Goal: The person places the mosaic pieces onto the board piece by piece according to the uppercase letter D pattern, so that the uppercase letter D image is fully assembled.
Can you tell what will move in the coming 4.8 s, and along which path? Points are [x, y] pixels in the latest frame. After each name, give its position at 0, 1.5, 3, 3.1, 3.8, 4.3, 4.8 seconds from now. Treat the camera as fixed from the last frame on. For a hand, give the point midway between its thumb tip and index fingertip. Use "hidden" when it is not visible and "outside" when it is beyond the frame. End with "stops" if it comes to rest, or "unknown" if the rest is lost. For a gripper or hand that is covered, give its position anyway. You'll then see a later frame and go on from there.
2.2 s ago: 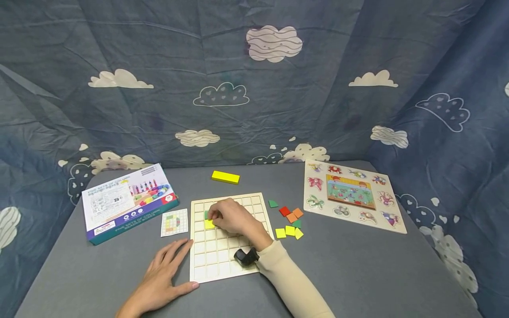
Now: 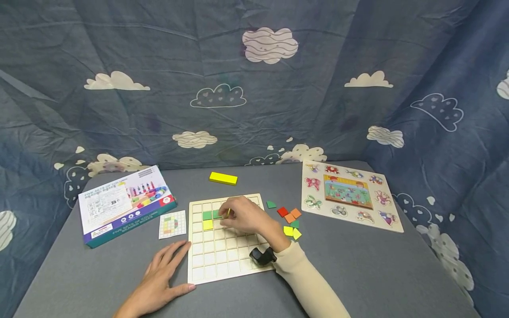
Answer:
right hand: [228, 219] [276, 227] [283, 233] [284, 233] [283, 231] stops

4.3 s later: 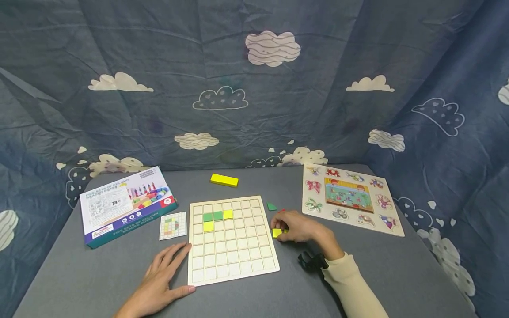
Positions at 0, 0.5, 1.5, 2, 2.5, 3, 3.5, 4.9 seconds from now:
yellow square tile: [277, 232] [276, 232] [276, 230] [268, 225] [248, 224] [221, 224] [219, 229] [208, 235]
right hand: [283, 233] [282, 232] [281, 230] [274, 226] [254, 224] [228, 225] [225, 230] [216, 234]

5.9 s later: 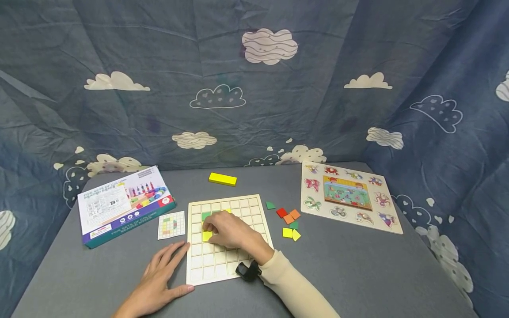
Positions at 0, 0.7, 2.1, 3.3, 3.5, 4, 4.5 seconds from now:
right hand: [216, 234] [226, 230] [285, 225] [293, 233] [293, 232] [292, 231] [287, 227]

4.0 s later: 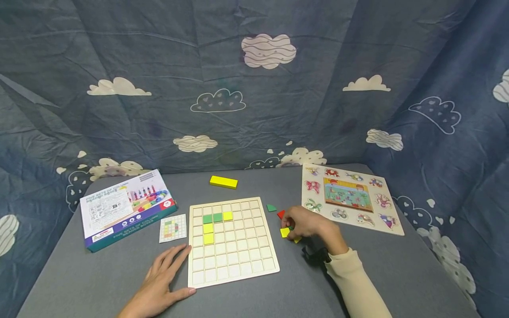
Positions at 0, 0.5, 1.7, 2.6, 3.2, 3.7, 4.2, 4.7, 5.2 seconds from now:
yellow square tile: [285, 232] [280, 229] [240, 225] [212, 239] [208, 247] stops
right hand: [293, 233] [288, 230] [248, 226] [221, 239] [221, 245] [223, 247] stops

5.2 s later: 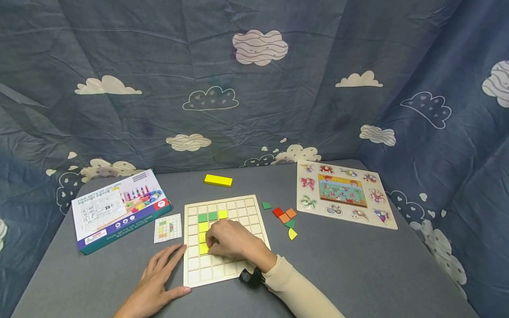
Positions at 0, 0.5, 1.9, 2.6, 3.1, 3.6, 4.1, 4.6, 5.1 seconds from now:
right hand: [220, 248] [221, 247] [250, 227] [283, 205] [293, 207] [297, 211] [297, 212] [294, 212] [292, 211]

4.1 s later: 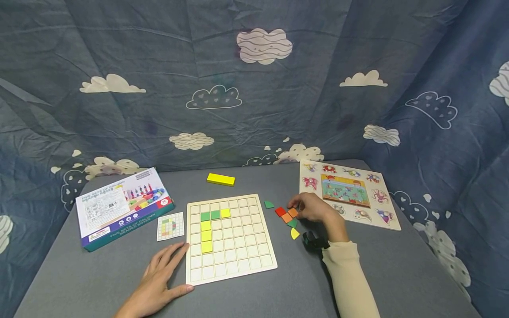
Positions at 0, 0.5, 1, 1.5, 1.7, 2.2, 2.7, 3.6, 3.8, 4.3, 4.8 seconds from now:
orange square tile: [293, 212] [291, 211] [290, 210] [290, 207] [286, 205] [267, 208] [246, 217] [225, 231] [221, 234] [210, 245] [207, 254]
right hand: [299, 212] [296, 211] [295, 211] [295, 208] [291, 206] [271, 208] [251, 217] [231, 232] [227, 236] [216, 245] [214, 254]

